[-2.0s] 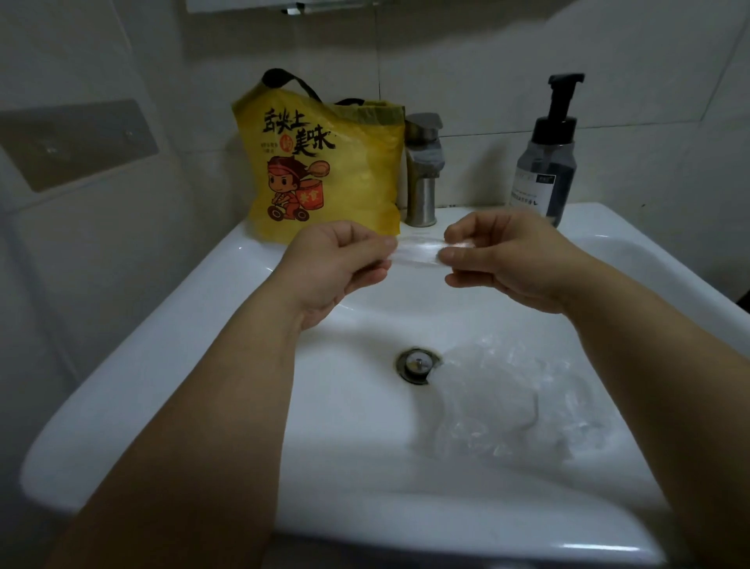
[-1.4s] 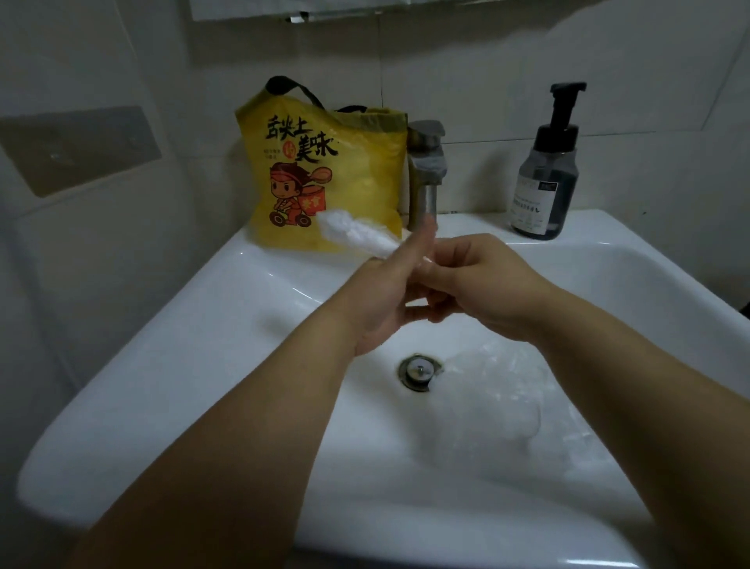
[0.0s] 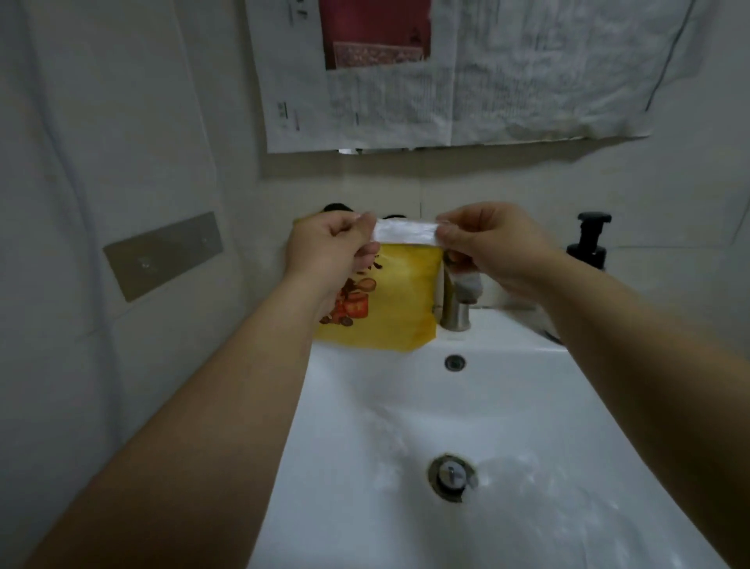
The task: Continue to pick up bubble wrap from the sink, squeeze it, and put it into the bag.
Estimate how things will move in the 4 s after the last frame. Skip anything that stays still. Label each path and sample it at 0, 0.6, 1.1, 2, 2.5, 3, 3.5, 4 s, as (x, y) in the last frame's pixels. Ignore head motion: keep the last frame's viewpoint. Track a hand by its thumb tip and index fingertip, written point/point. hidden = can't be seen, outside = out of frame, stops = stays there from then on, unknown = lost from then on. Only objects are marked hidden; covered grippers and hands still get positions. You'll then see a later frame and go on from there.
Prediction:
yellow printed bag: (381, 293) (368, 289) (367, 287) (375, 276) stops
clear plastic wrap piece: (405, 231) (380, 228) hidden hidden hidden hidden hidden hidden
clear plastic wrap piece: (580, 522) (580, 522) (580, 522) (580, 522) (580, 522) (469, 430) (455, 369) (426, 365)
left hand: (366, 209)/(373, 221) (350, 205)/(361, 205) (345, 201)/(354, 191) (398, 306)/(347, 241) (439, 371)/(420, 330) (499, 415)/(448, 366) (446, 393)/(439, 387) (417, 359)/(420, 365)
right hand: (434, 222)/(428, 220) (389, 217)/(381, 215) (381, 216)/(385, 219) (429, 215)/(429, 192) (471, 372)/(475, 360) (486, 406)/(487, 412) (491, 373)/(505, 340) (474, 374)/(477, 328)

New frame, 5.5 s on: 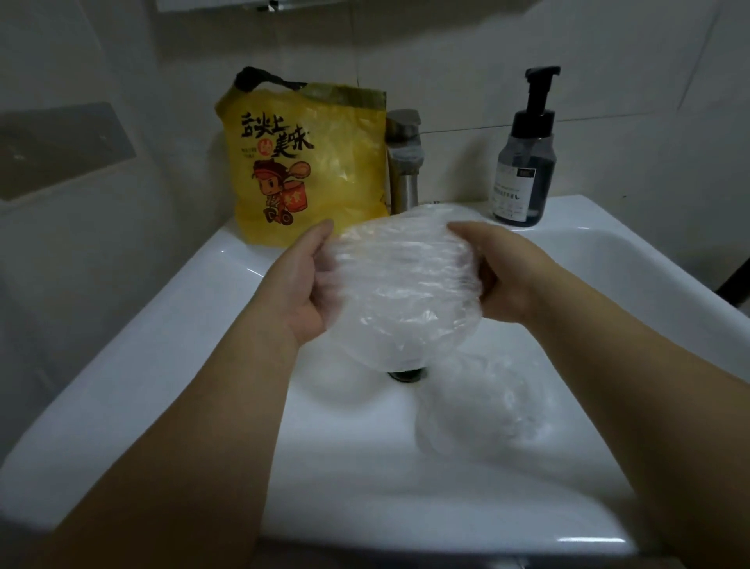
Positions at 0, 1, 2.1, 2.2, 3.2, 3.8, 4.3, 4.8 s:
clear plastic wrap piece: (404, 287) (413, 276) (407, 246) (403, 247) (409, 237) (442, 229) (430, 268) (406, 295)
left hand: (337, 220)/(346, 242) (348, 244)/(328, 200) (334, 226)/(338, 236) (324, 224)/(328, 234) (404, 276)/(399, 265) (421, 307)/(427, 296) (417, 345)/(415, 333) (390, 264)/(393, 261)
right hand: (438, 233)/(430, 245) (466, 234)/(475, 208) (466, 197)/(459, 209) (460, 200)/(468, 219) (396, 243)/(399, 241) (361, 258)/(348, 297) (445, 198)/(409, 221) (419, 249)/(408, 238)

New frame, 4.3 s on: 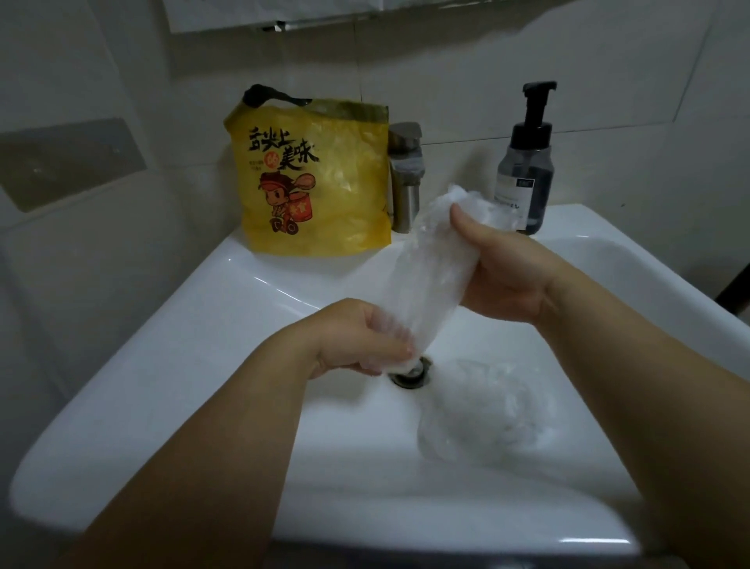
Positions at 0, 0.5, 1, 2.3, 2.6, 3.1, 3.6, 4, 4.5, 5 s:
clear plastic wrap piece: (431, 276) (407, 303) (393, 309) (411, 263) (393, 284) (398, 253) (414, 271) (405, 277) (395, 279) (392, 260)
left hand: (419, 351)/(417, 340) (392, 272)/(395, 270) (392, 281)/(401, 275) (395, 276)/(407, 263) (384, 262)/(384, 266) (373, 262)/(373, 254) (379, 285)/(395, 269) (373, 280)/(385, 274) (398, 302)/(388, 278) (378, 253)/(382, 249)
right hand: (445, 208)/(410, 231) (420, 258)/(410, 247) (394, 266)/(392, 243) (407, 253)/(413, 252) (391, 260)/(418, 240) (408, 263)/(400, 252) (438, 259)/(434, 248) (414, 241)/(411, 273) (404, 296)/(398, 250) (412, 255)/(418, 260)

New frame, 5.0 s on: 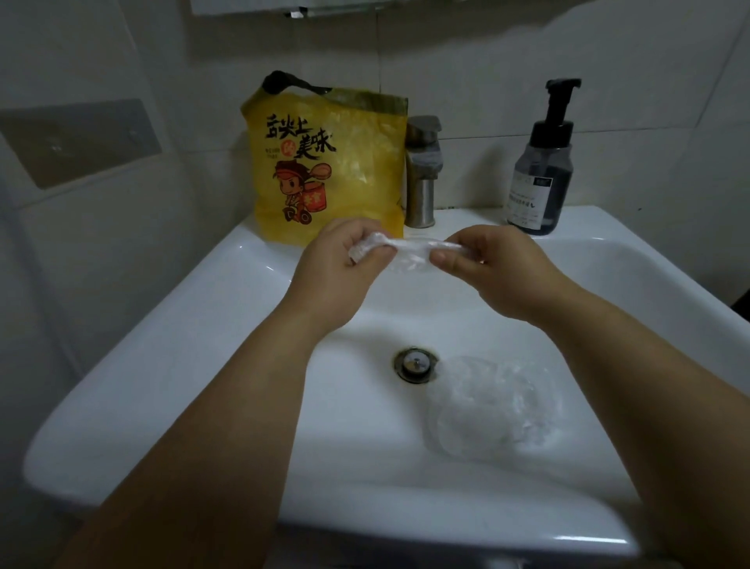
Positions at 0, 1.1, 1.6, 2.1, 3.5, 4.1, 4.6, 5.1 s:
clear plastic wrap piece: (408, 252) (395, 253) (418, 263) (414, 268) (390, 260) (399, 244) (405, 242) (367, 147)
left hand: (394, 245)/(398, 240) (383, 224)/(382, 243) (393, 264)/(408, 254) (376, 255)/(395, 263) (377, 221)/(375, 246) (361, 217)/(370, 235) (361, 229)/(370, 236) (313, 135)/(327, 136)
right hand: (428, 248)/(433, 254) (410, 258)/(403, 270) (446, 262)/(428, 259) (444, 257)/(440, 257) (415, 280)/(411, 290) (428, 260)/(421, 271) (438, 248)/(428, 259) (402, 148)/(395, 157)

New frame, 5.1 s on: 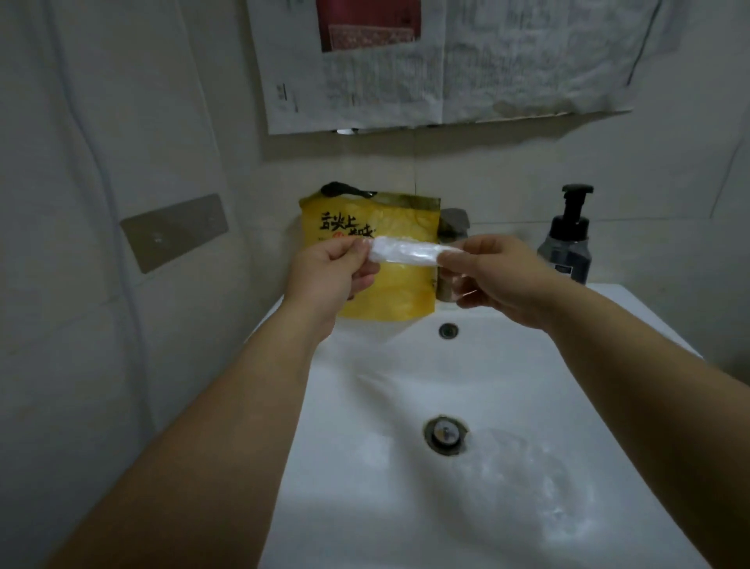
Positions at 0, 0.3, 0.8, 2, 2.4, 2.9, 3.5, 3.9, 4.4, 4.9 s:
clear plastic wrap piece: (407, 251) (412, 177) (405, 179) hidden hidden hidden hidden hidden hidden hidden
clear plastic wrap piece: (521, 483) (521, 483) (521, 483) (521, 483) (515, 485) (460, 333) (451, 341) (438, 353) (435, 360) (459, 365)
left hand: (363, 240)/(374, 241) (347, 173)/(346, 172) (358, 182)/(363, 178) (443, 289)/(448, 285) (451, 407)/(449, 396) (461, 345)/(451, 346) (463, 351)/(421, 316) (438, 341)/(432, 335) (435, 321)/(435, 328) (408, 383)/(409, 397)
right hand: (436, 253)/(430, 259) (441, 177)/(435, 184) (424, 155)/(417, 154) (473, 293)/(484, 303) (512, 536)/(491, 472) (487, 325)/(476, 329) (462, 304)/(438, 319) (479, 301)/(457, 328) (437, 346)/(443, 324) (502, 298)/(502, 309)

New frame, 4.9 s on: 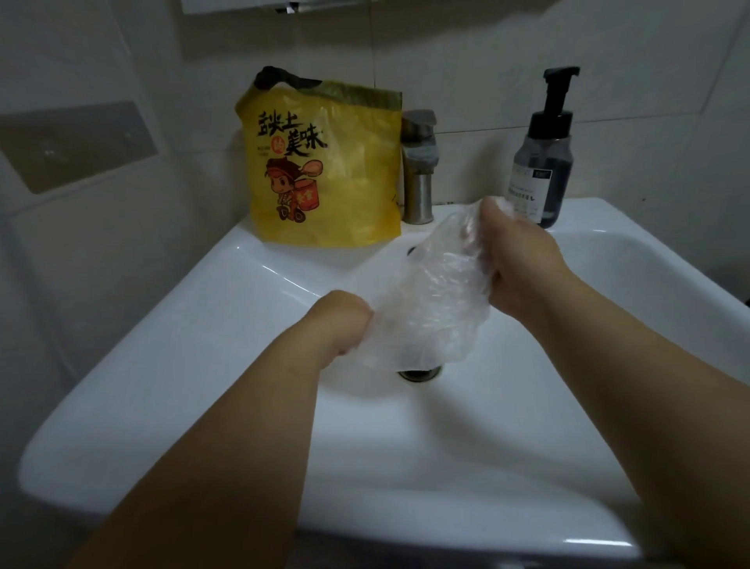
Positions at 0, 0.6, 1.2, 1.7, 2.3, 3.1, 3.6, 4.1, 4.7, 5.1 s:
clear plastic wrap piece: (431, 293) (395, 330) (442, 284) (423, 344) (403, 262) (396, 264) (411, 273) (401, 260) (396, 265) (346, 251)
left hand: (374, 311)/(375, 325) (358, 218)/(359, 255) (386, 251)/(357, 208) (446, 292)/(439, 310) (348, 211)/(359, 226) (332, 217)/(323, 196) (351, 241)/(339, 262) (310, 196)/(355, 231) (331, 232)/(339, 225) (437, 251)/(447, 268)
right hand: (475, 200)/(474, 211) (436, 286)/(430, 269) (446, 224)/(445, 235) (424, 231)/(413, 258) (481, 194)/(440, 220) (459, 235)/(459, 207) (478, 229)/(482, 235) (482, 219)/(476, 226) (451, 282)/(469, 292) (400, 283)/(397, 291)

